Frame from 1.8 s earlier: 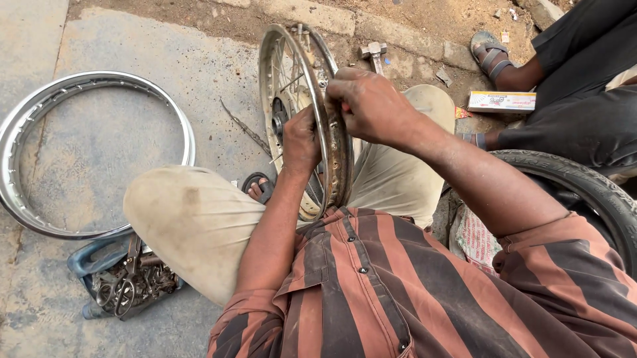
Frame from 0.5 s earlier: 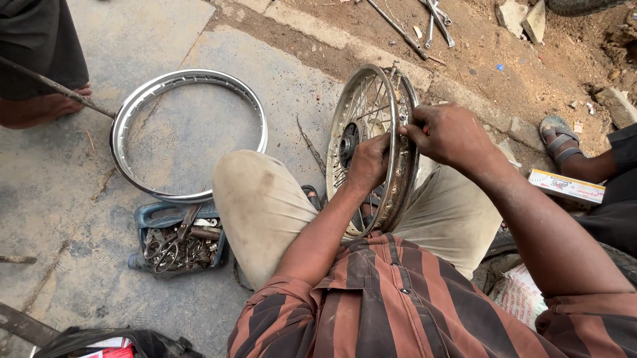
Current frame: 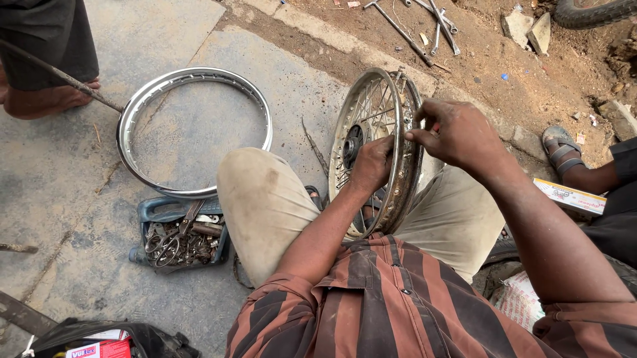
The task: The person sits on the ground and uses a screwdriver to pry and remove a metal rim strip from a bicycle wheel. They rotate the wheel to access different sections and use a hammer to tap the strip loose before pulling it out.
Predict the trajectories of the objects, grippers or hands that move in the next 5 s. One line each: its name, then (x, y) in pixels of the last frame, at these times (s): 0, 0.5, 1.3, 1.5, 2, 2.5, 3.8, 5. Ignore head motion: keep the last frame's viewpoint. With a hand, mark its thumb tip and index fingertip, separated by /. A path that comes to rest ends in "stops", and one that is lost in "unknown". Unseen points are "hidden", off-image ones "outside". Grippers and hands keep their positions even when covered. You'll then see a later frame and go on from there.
left hand: (395, 148)/(400, 141) (397, 146)/(403, 138) (394, 147)/(400, 142) (395, 146)/(403, 137) (400, 148)/(404, 140) (402, 150)/(403, 143) (400, 151)/(405, 143) (372, 144)/(374, 128)
right hand: (410, 137)/(417, 127) (410, 132)/(416, 129) (411, 137)/(418, 128) (412, 134)/(423, 132) (413, 139)/(420, 129) (416, 135)/(430, 132) (415, 138)/(418, 128) (413, 118)/(416, 120)

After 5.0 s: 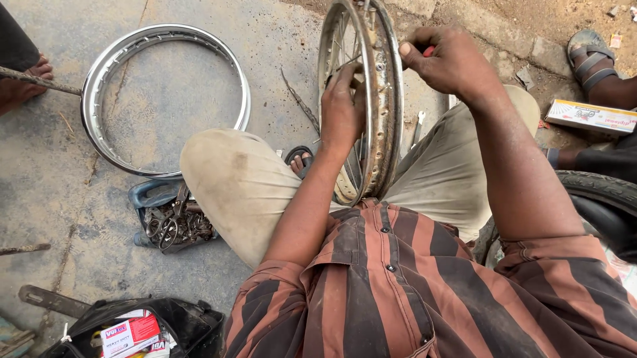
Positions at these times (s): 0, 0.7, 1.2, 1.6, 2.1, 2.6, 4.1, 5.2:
rusty spoked wheel: (360, 99) (356, 111) (370, 99) (395, 116) (387, 106) (368, 107) (358, 115) (362, 122)
red-handled screwdriver: (427, 52) (412, 109) (448, 218) (434, 218) stops
steel open-ended wrench: (418, 129) (418, 129) (418, 129) (418, 129) (418, 129) (418, 129) (415, 111) (396, 71)
left hand: (359, 86)/(359, 66) (350, 50)/(361, 53) (382, 90)/(382, 73) (385, 95)/(390, 97) (376, 107)/(379, 97) (357, 108)/(367, 112) (350, 90)/(366, 103) (384, 102)/(389, 97)
right hand: (402, 48)/(407, 49) (380, 103)/(388, 95) (420, 204)/(419, 184) (396, 90)/(417, 92) (394, 95)/(421, 62) (472, 83)/(484, 82) (414, 129)/(415, 105) outside

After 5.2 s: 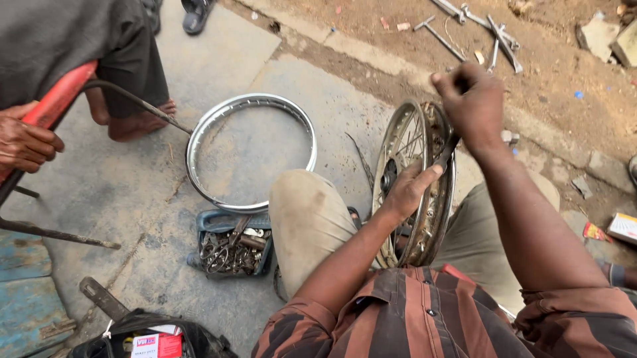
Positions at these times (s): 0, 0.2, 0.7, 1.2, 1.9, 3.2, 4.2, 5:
rusty spoked wheel: (414, 185) (420, 186) (423, 181) (418, 179) (420, 168) (431, 187) (433, 184) (411, 164)
steel open-ended wrench: (449, 147) (459, 150) (486, 156) (484, 188) (491, 171) hidden hidden hidden
left hand: (436, 170)/(441, 167) (437, 177)/(439, 169) (435, 189)/(438, 169) (433, 197)/(436, 167) (442, 209)/(445, 177) (445, 197)/(443, 168) (448, 197)/(449, 170) (442, 185)/(435, 144)
right hand: (439, 77)/(454, 92) (359, 137)/(373, 124) (559, 108)/(535, 124) (492, 187)/(481, 192) (515, 172)/(495, 166) (456, 175)/(448, 162) (449, 159)/(450, 153) (442, 159)/(427, 146)

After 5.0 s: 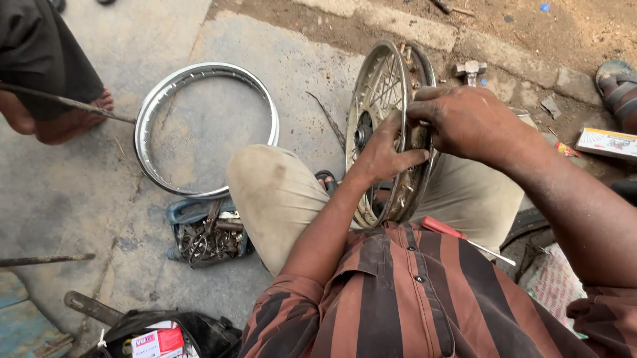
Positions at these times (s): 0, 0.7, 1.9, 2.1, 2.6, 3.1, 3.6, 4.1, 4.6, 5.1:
steel open-ended wrench: hidden (429, 114) (454, 95) (459, 82) (437, 86) (433, 80) (427, 93) (438, 83) stops
left hand: (428, 154)/(416, 108) (427, 157)/(420, 118) (423, 157)/(418, 121) (424, 156)/(420, 122) (423, 157)/(418, 127) (422, 155)/(418, 114) (424, 156)/(421, 121) (422, 158)/(418, 118) (425, 158)/(421, 123) (425, 159)/(420, 125)
right hand: (426, 129)/(407, 115) (428, 122)/(418, 108) (439, 108)/(445, 98) (431, 97)/(445, 89) (422, 100)/(419, 88) (415, 99)/(432, 86) (420, 99)/(421, 89) (422, 95)/(432, 84) (425, 96)/(421, 90) (419, 96)/(433, 86)

